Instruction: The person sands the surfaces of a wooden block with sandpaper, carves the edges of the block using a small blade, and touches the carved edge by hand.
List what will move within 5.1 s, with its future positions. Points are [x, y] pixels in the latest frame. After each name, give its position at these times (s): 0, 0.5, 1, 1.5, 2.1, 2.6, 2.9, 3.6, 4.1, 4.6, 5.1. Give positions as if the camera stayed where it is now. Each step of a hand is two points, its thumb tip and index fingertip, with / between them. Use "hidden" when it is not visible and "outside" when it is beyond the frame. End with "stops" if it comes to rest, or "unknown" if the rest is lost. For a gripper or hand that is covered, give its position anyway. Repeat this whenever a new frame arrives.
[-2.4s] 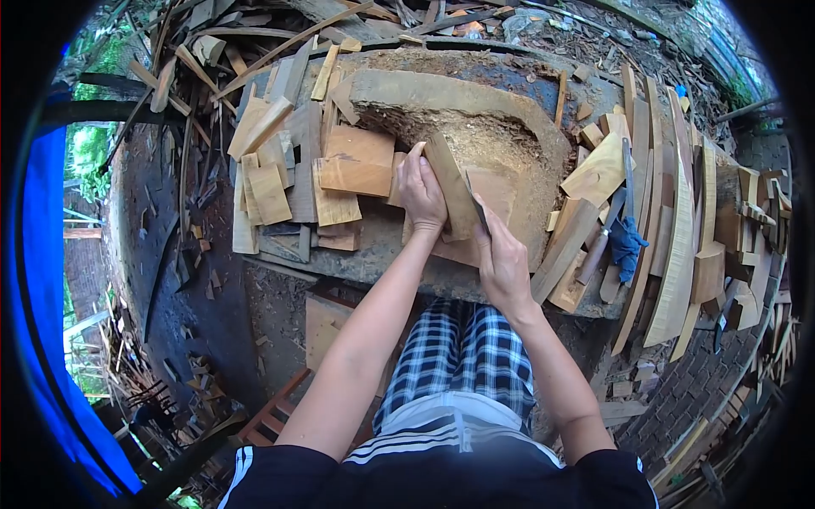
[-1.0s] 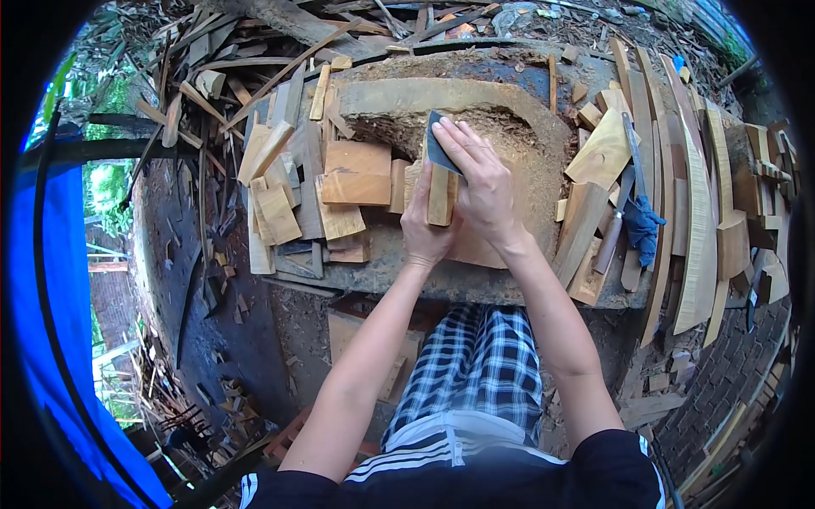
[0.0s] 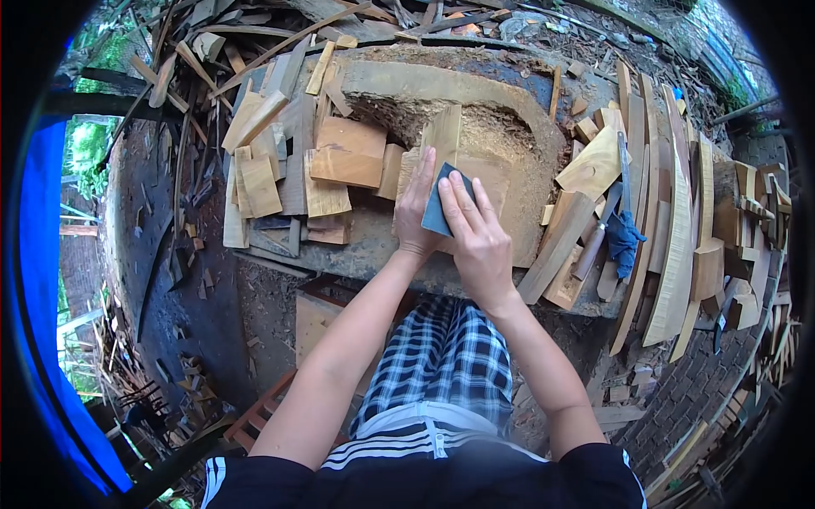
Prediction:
curved yellowish wooden block: [441, 150] [442, 171] [441, 158] [446, 158] [449, 160] [452, 156] [449, 156] stops
blue-gray sandpaper piece: [443, 200] [445, 128] [445, 141] [447, 144] [452, 127] [457, 212] [452, 190] [449, 201] [449, 218] [444, 166] [442, 165]
right hand: [459, 209]/[447, 166] [466, 160]/[450, 117] [469, 158]/[453, 119] [474, 158]/[450, 117] [476, 159]/[454, 118] [475, 219]/[453, 179] [468, 213]/[451, 171] [464, 228]/[447, 184] [464, 231]/[448, 188] [470, 198]/[444, 154] [469, 197]/[447, 155]

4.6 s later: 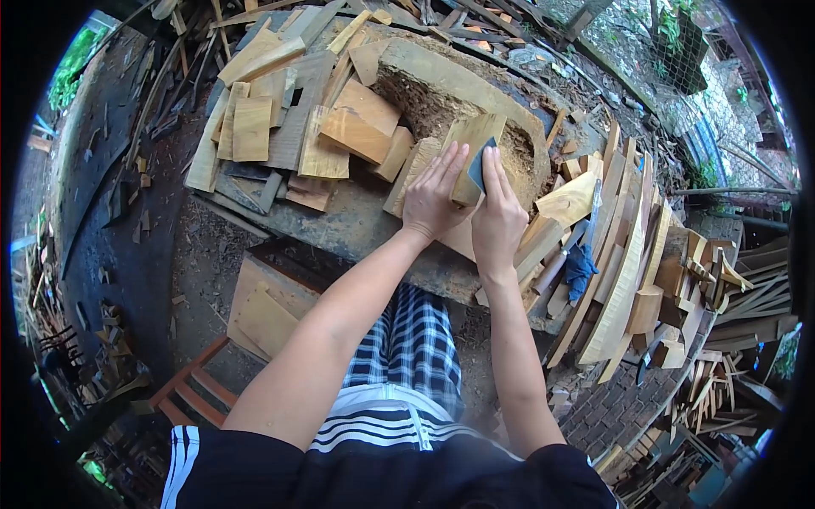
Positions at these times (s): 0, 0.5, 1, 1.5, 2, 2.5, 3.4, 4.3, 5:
blue-gray sandpaper piece: [480, 164] [477, 163] [462, 226] [462, 214] [499, 251] [475, 187] [496, 120] [506, 105] [496, 166]
right hand: [491, 198]/[488, 154] [490, 197]/[488, 155] [479, 236]/[474, 198] [472, 228]/[470, 191] [494, 256]/[504, 229] [464, 212]/[482, 181] [490, 150]/[499, 120] [506, 141]/[507, 129] [485, 196]/[501, 164]

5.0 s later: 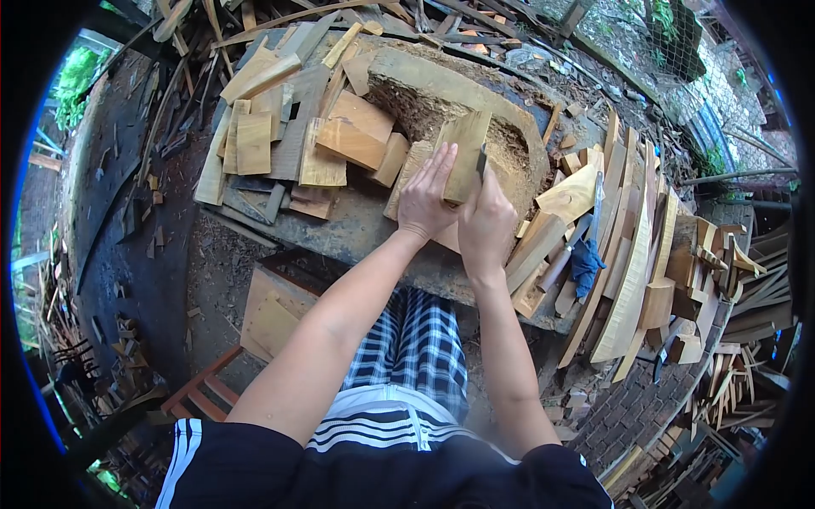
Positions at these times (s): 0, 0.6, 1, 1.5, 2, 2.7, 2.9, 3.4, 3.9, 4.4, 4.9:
blue-gray sandpaper piece: [481, 162] [479, 186] [482, 159] [476, 184] [474, 181] [473, 197] [473, 197] [461, 185] [475, 136] [485, 107] [480, 138]
right hand: [473, 192]/[486, 158] [479, 183]/[480, 179] [478, 182]/[483, 160] [474, 197]/[480, 170] [472, 211]/[479, 181] [470, 216]/[479, 184] [469, 216]/[479, 185] [470, 203]/[474, 170] [477, 161]/[478, 129] [489, 139]/[488, 109] [482, 168]/[484, 136]

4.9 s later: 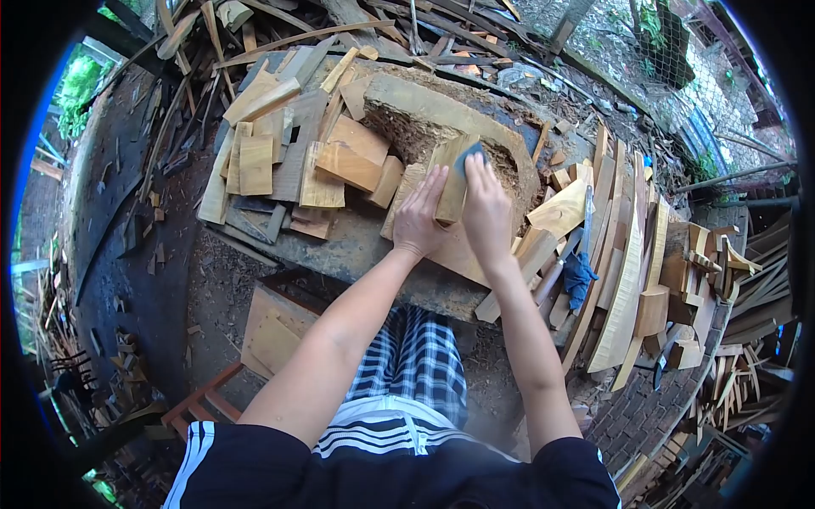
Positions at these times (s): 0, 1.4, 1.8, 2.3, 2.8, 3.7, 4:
curved yellowish wooden block: [453, 176] [457, 165] [455, 174] [439, 222] [473, 213] [488, 212] [491, 212]
blue-gray sandpaper piece: [469, 159] [453, 198] [517, 141] [498, 188] [506, 247] [531, 195] [514, 239]
left hand: [455, 219]/[445, 166] [455, 215]/[445, 167] [451, 210]/[444, 162] [413, 213]/[420, 206] [486, 181]/[478, 162] [485, 198]/[480, 160] [487, 198]/[481, 161]
right hand: [471, 188]/[472, 157] [460, 215]/[460, 182] [513, 138]/[507, 137] [502, 193]/[493, 183] [496, 253]/[498, 238] [512, 216]/[520, 194] [500, 252]/[507, 231]

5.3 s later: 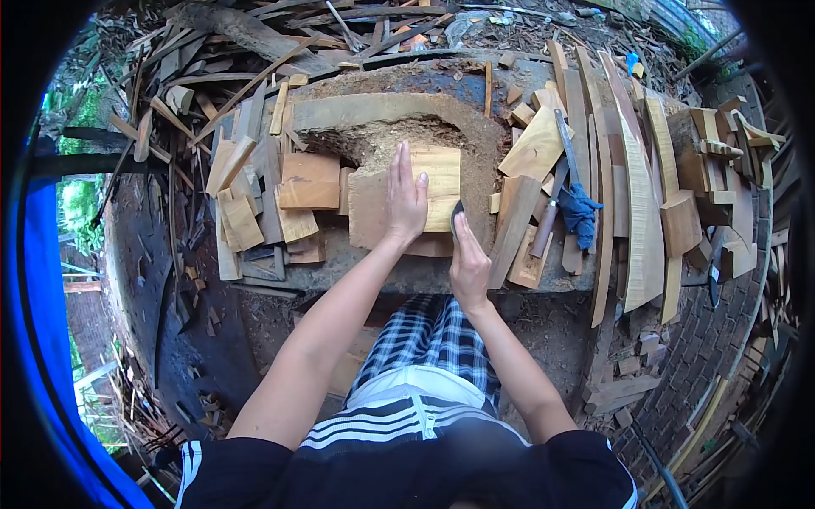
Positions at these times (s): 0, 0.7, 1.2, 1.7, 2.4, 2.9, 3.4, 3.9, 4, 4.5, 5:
curved yellowish wooden block: hidden [435, 186] [360, 192] [373, 216] [374, 214] [363, 215] [393, 202] [385, 205] stops
blue-gray sandpaper piece: [457, 218] [510, 202] stops
right hand: [460, 230]/[460, 205] [458, 196]/[465, 185] [410, 200]/[392, 183] [431, 230]/[393, 221] [413, 199]/[415, 149] [401, 209]/[406, 141] [430, 212]/[436, 166] [452, 243]/[447, 220] [446, 247]/[439, 224] [435, 273]/[423, 250] [448, 298]/[438, 277]

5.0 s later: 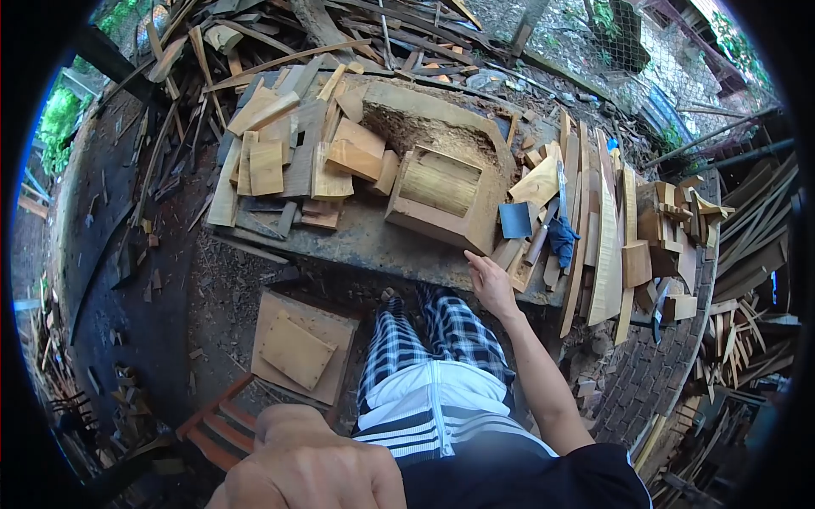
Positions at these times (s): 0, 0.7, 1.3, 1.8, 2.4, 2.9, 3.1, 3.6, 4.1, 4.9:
curved yellowish wooden block: [441, 181] [441, 181] [441, 181] [441, 181] [437, 184] [459, 201] [470, 204] [496, 206] [490, 200] [495, 211]
right hand: [473, 272]/[469, 252] [496, 258]/[490, 244] [541, 254]/[532, 244] [515, 226]/[505, 218] [468, 173]/[463, 171] [506, 199]/[488, 195] [516, 199]/[495, 200] [529, 205]/[504, 208] [530, 212]/[507, 204] [530, 189]/[502, 172]

